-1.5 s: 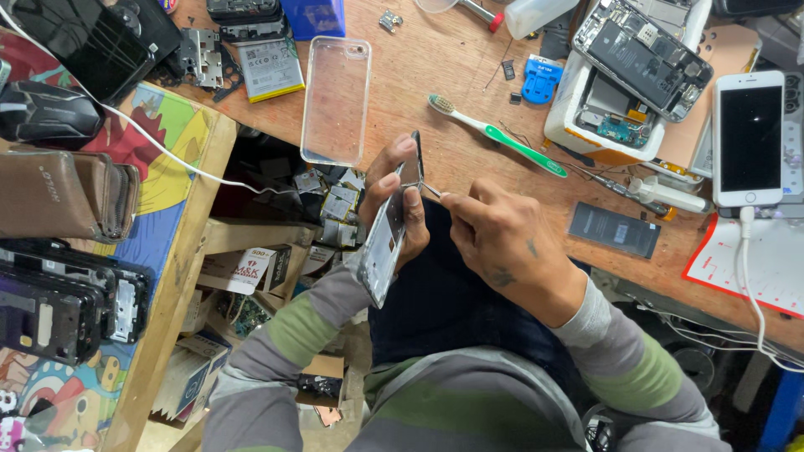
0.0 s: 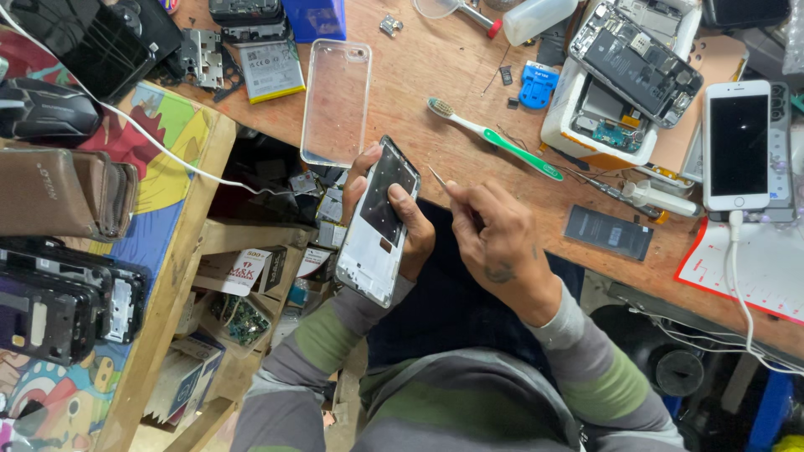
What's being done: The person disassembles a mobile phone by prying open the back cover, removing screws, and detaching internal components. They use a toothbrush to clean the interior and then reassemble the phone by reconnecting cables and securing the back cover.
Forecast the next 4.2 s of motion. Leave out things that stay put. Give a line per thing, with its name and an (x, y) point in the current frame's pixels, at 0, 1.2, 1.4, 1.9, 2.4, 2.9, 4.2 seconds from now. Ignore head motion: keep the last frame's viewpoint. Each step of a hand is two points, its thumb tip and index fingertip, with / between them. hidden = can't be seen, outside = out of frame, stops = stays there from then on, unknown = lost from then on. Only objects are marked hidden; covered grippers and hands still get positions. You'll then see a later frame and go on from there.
opened phone chassis: (378, 222) (364, 196) (364, 194) (359, 147) (433, 144) (424, 172) (422, 118)
metal tweezers: (448, 188) (431, 184) (459, 185) (511, 172) (522, 163) (533, 154) (533, 154)
green and white toothbrush: (495, 137) (495, 137) (495, 137) (495, 137) (489, 134) (492, 143) (521, 111)
left hand: (391, 189)/(361, 180) (393, 164)/(369, 130) (393, 167)/(372, 129) (350, 162)/(393, 121) (340, 176)/(362, 152) (385, 209)/(376, 171) (421, 175)/(404, 132)
right hand: (455, 206)/(453, 192) (443, 212)/(436, 184) (460, 197)/(459, 178) (506, 185)/(515, 165) (496, 178)/(495, 157) (506, 125)/(511, 97) (520, 191)/(523, 168)

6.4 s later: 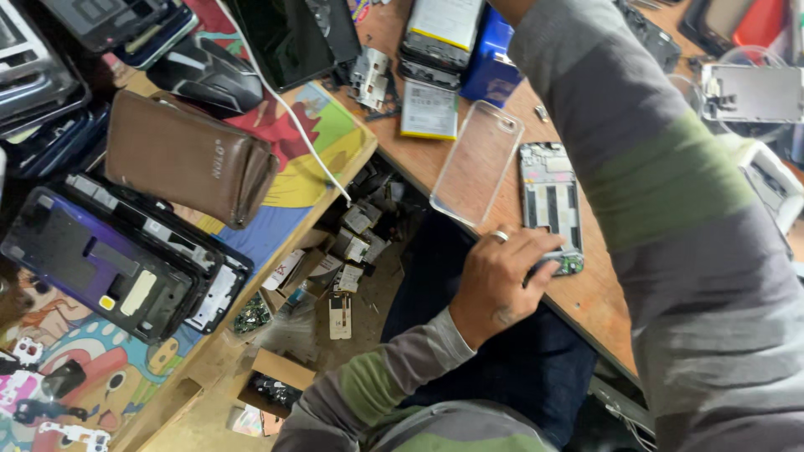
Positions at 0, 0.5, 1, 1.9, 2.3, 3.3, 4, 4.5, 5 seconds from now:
red-capped screwdriver: (626, 140) (626, 140) (626, 140) (718, 158) (714, 292) (553, 214) (659, 283) (636, 290) (635, 290)
left hand: (554, 265)/(561, 238) (551, 267)/(558, 240) (560, 288)/(564, 251) (555, 282)/(554, 265) stops

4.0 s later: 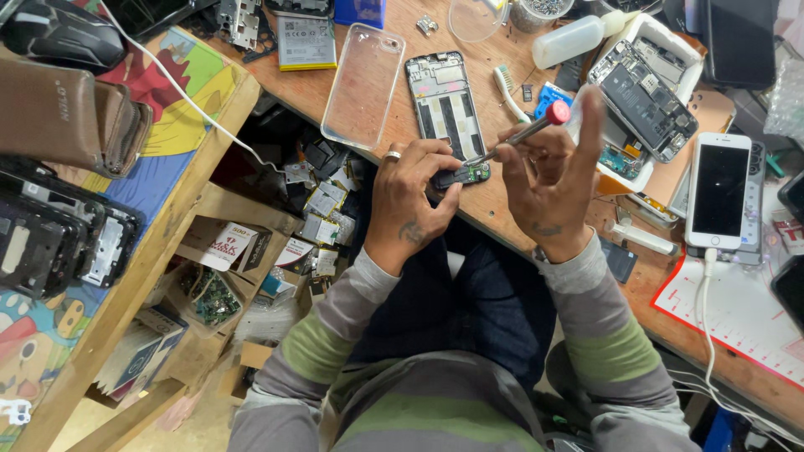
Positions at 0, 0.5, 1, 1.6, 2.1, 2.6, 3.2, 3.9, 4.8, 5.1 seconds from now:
red-capped screwdriver: (525, 132) (508, 147) (510, 148) (502, 154) (494, 151) (501, 155) (510, 165) (506, 170) (520, 152) (541, 152)
left hand: (458, 186)/(454, 167) (459, 186)/(455, 167) (460, 185)/(455, 167) (459, 185)/(455, 166) (460, 187)/(457, 166) (461, 185)/(459, 166) (459, 187)/(456, 165) (461, 186)/(459, 167) (461, 187)/(462, 167) (462, 189)/(471, 168)
right hand: (503, 150)/(571, 99) (489, 161)/(534, 116) (491, 160)/(537, 118) (482, 165)/(520, 133) (480, 162)/(505, 126) (500, 165)/(516, 130) (492, 168)/(516, 145) (490, 178)/(508, 158) (509, 158)/(547, 119) (536, 153)/(587, 118)

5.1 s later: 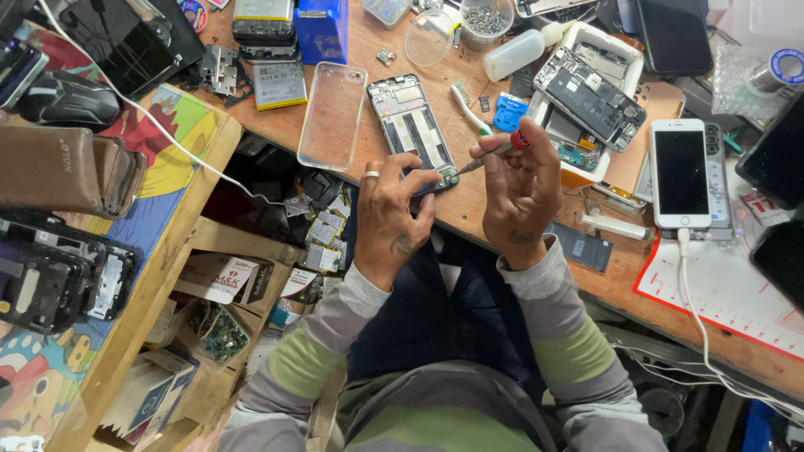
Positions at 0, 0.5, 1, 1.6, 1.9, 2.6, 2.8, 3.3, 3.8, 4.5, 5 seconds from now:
opened phone chassis: (411, 133) (419, 132) (423, 132) (421, 134) (419, 132) (422, 131) (423, 132) (424, 129) (429, 130) (428, 125) (443, 135)
left hand: (431, 198)/(435, 178) (442, 193)/(438, 182) (434, 181)/(429, 171) (425, 174)/(435, 158) (447, 190)/(452, 176) (450, 186)/(445, 178) (450, 187)/(443, 178) (448, 184)/(444, 174) (457, 184)/(448, 182) (445, 186)/(444, 174) (478, 25)/(467, 24)
right hand: (490, 156)/(526, 119) (478, 163)/(507, 126) (476, 161)/(507, 123) (477, 160)/(508, 120) (477, 159)/(509, 119) stops

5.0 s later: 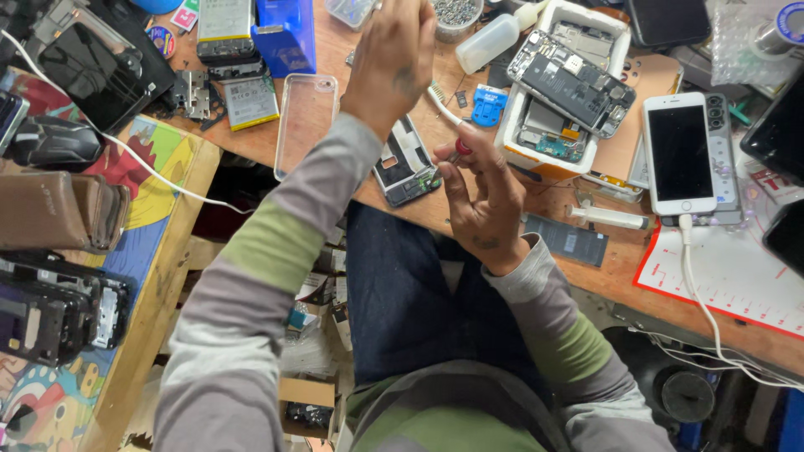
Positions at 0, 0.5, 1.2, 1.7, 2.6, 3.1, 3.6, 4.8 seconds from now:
opened phone chassis: (397, 147) (397, 147) (377, 147) (371, 148) stops
red-capped screwdriver: (454, 158) (487, 149) (439, 151) stops
left hand: (431, 24)/(420, 23) (427, 19)/(418, 17) (403, 211)/(389, 180) (398, 213)/(386, 183) stops
right hand: (443, 167)/(465, 126) (475, 154)/(519, 113) (442, 167)/(438, 145) (410, 197)/(414, 188) (394, 181)/(409, 190) (414, 177)/(422, 176) (411, 187)/(419, 188) (431, 202)/(407, 192)

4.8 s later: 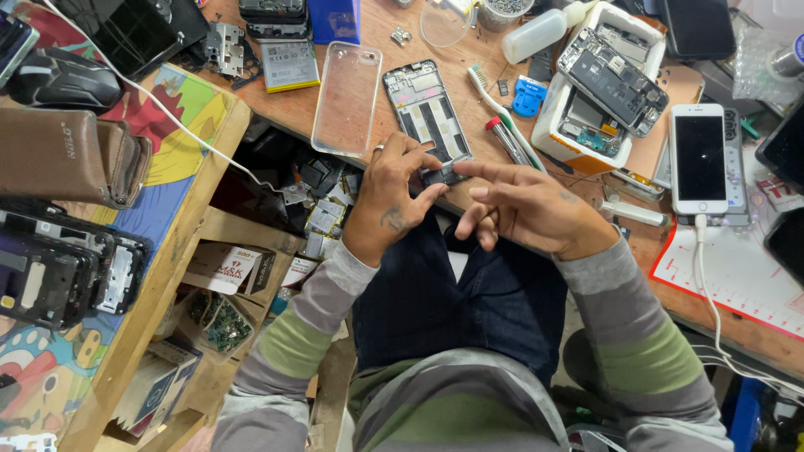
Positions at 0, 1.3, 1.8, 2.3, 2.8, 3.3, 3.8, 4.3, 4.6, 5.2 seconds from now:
left hand: (444, 190)/(436, 166) (441, 194)/(436, 169) (440, 193)/(437, 167) (438, 195)/(434, 153) (434, 197)/(433, 147) (445, 192)/(436, 169) stops
right hand: (487, 187)/(454, 176) (458, 184)/(456, 165) (458, 182)/(454, 165) (462, 170)/(465, 160) (472, 172)/(472, 162) (484, 182)/(461, 177) (487, 178)/(464, 171) (493, 163)/(463, 169) (503, 160)/(468, 163) (486, 173)/(449, 171)

